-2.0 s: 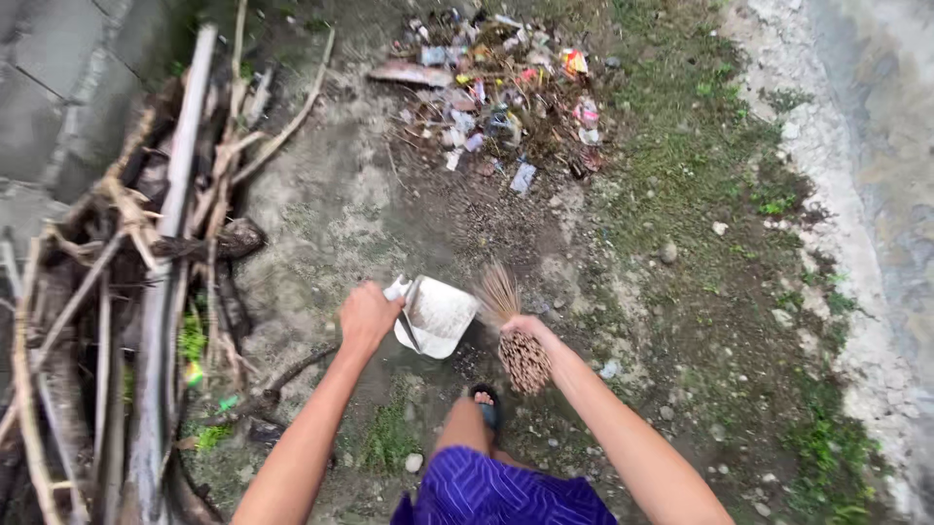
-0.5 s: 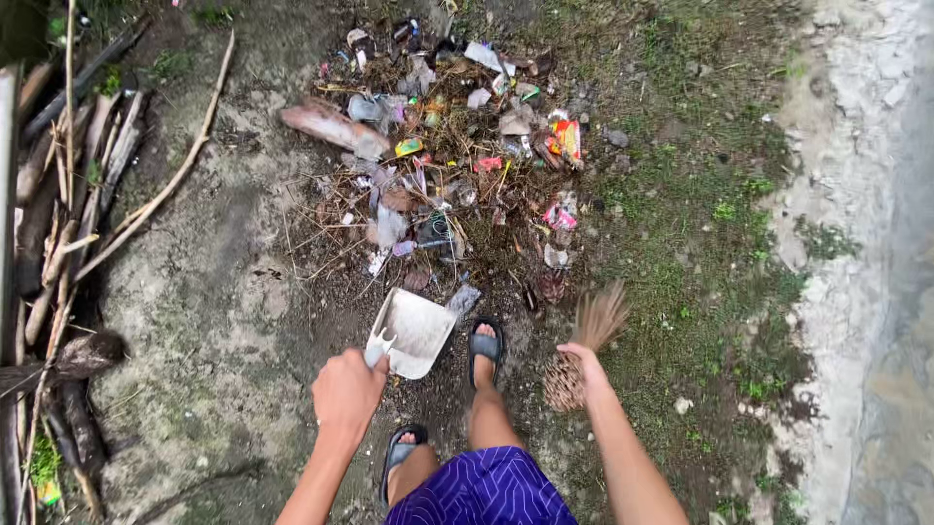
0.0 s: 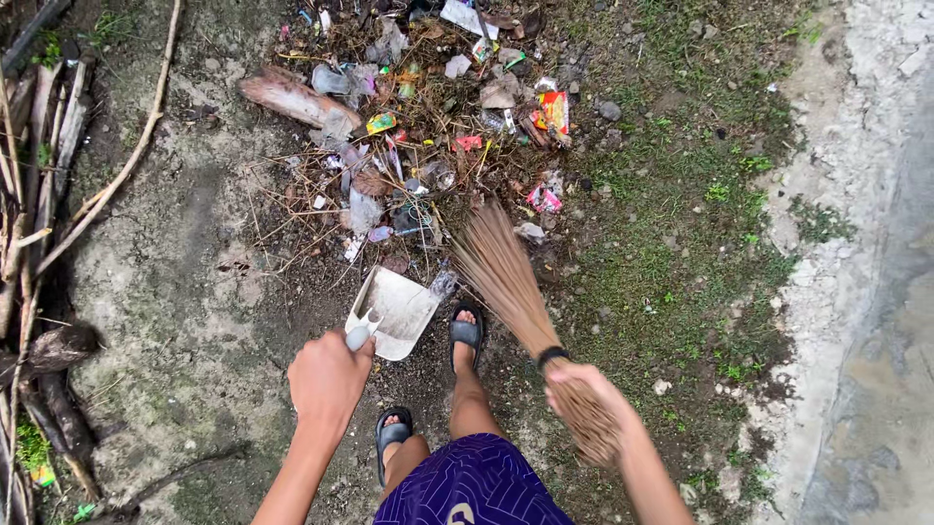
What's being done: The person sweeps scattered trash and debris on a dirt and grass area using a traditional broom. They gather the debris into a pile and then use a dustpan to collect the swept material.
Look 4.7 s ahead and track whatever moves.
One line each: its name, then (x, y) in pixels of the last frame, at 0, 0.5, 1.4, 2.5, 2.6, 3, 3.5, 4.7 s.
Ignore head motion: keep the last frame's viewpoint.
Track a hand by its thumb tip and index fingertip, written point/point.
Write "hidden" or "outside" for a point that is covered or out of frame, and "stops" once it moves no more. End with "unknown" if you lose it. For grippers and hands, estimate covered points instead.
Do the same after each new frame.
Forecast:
white long-handled dustpan: (391, 312) (403, 301) (400, 296) (392, 284) (397, 286) (422, 280) (441, 253) (379, 208)
brown stick broom: (536, 330) (515, 294) (573, 297) (534, 269) (535, 271) (563, 285) (552, 251) (550, 184)
left hand: (369, 338)/(343, 348) (384, 321)/(355, 331) (388, 304)/(363, 316) (404, 311)/(372, 316) (395, 300)/(360, 303) (374, 270)/(344, 284) (435, 239)/(412, 248) (432, 218)/(421, 238)
right hand: (554, 375)/(546, 377) (515, 331)/(516, 339) (598, 336)/(593, 341) (534, 301)/(536, 299) (533, 303)/(534, 304) (563, 320)/(565, 323) (554, 285)/(550, 285) (582, 227)/(587, 222)

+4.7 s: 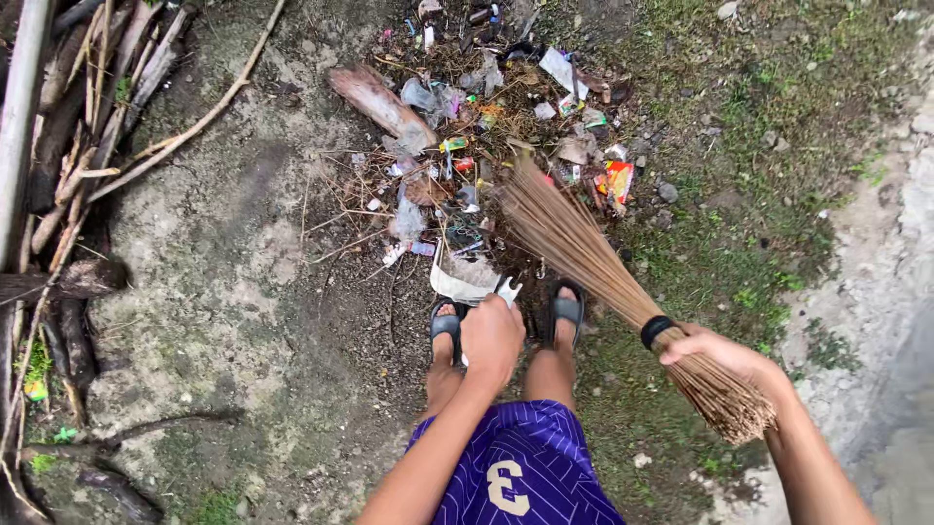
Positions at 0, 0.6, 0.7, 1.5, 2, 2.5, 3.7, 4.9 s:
white long-handled dustpan: (467, 277) (480, 278) (479, 280) (454, 297) (441, 307) (445, 306) (442, 308) (437, 309)
brown stick broom: (628, 299) (596, 298) (594, 301) (527, 276) (511, 264) (511, 267) (503, 268) (528, 244)
clump of dry grass and litter: (482, 209) (513, 225) (512, 230) (468, 245) (453, 256) (451, 259) (446, 268) (433, 277)
left hand: (514, 302)/(498, 315) (528, 279)/(507, 283) (528, 280)/(509, 285) (502, 303)/(487, 310) (500, 309)/(487, 319) (509, 302)/(497, 312) (500, 312)/(486, 323) (501, 309)/(485, 319)
right hand: (652, 355)/(650, 341) (630, 348)/(626, 331) (621, 350)/(625, 347) (536, 306)/(537, 310) (534, 276)/(537, 280) (530, 272)/(534, 280) (526, 264)/(538, 278) (563, 246)/(571, 257)

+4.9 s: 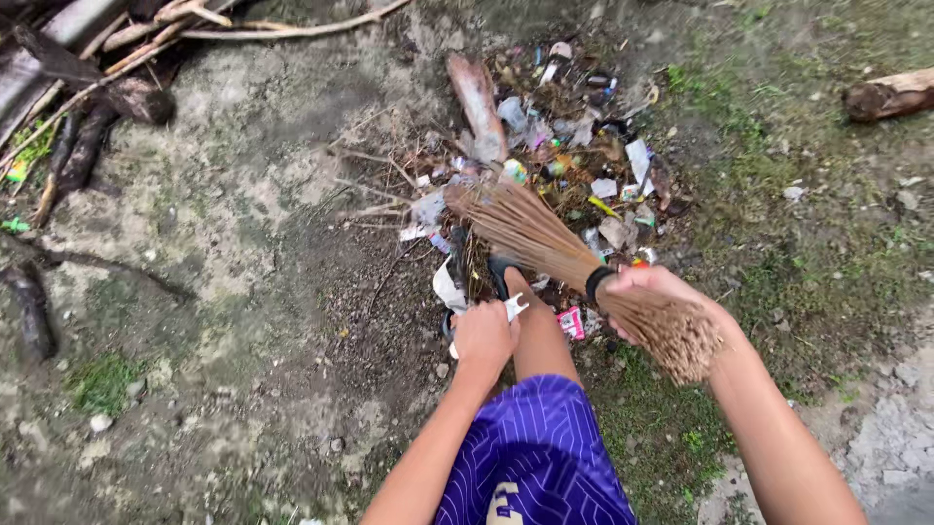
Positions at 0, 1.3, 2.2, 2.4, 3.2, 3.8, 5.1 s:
white long-handled dustpan: (460, 287) (513, 343) (643, 442) (599, 406) (496, 369) (447, 339) (424, 362)
brown stick broom: (581, 271) (604, 390) (742, 434) (699, 417) (656, 397) (512, 343) (541, 337)
clump of dry grass and litter: (482, 255) (523, 288) (665, 407) (616, 367) (526, 340) (476, 311) (438, 344)
left hand: (517, 318)/(497, 320) (545, 403)/(518, 404) (632, 458)/(584, 457) (589, 434)/(551, 433) (491, 368)/(465, 375) (480, 358)/(456, 366) (474, 374)/(445, 385)
right hand: (612, 288)/(611, 302) (638, 454)/(629, 435) (794, 504)/(754, 465) (731, 477)/(709, 457) (687, 439)/(678, 440) (503, 366)/(508, 372) (555, 343)/(557, 357)

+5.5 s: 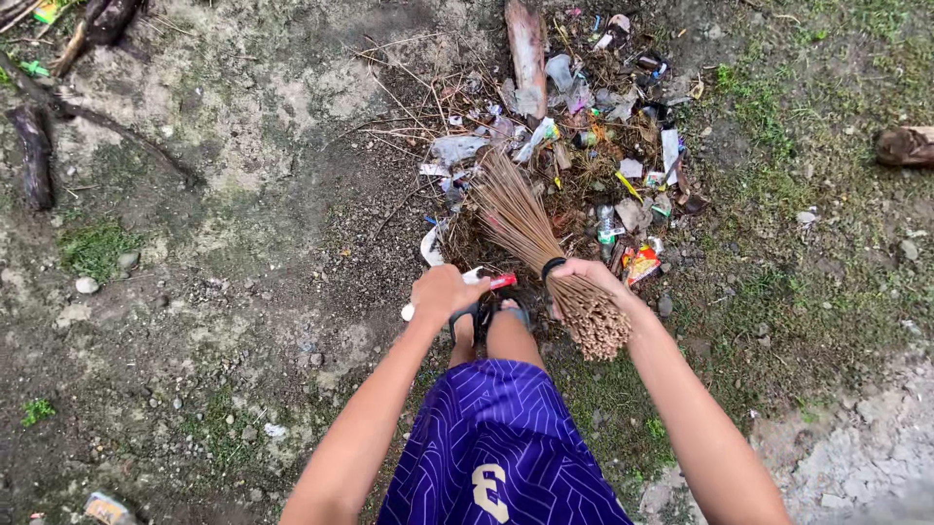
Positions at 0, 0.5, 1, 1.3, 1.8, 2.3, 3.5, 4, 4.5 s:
white long-handled dustpan: (442, 255) (459, 269) (499, 300) (496, 338) (447, 386) (407, 449) outside outside outside
brown stick broom: (544, 255) (571, 254) (597, 283) (575, 323) (545, 346) (520, 392) outside outside outside
clump of dry grass and litter: (477, 241) (496, 243) (519, 255) (515, 297) (464, 339) (425, 393) outside outside outside
small red wrapper: (501, 280) (505, 284) (537, 287) (524, 310) (488, 322) (479, 347) (340, 411) (293, 445) (204, 444)
left hand: (485, 285)/(452, 290) (463, 336)/(447, 334) (477, 364)/(471, 353) (477, 390)/(467, 374) (413, 471)/(411, 459) outside outside outside outside
right hand: (559, 272)/(555, 282) (588, 272)/(582, 284) (605, 318)/(601, 318) (587, 356)/(586, 357) (562, 372)/(565, 380) (537, 424)/(543, 430) outside outside outside

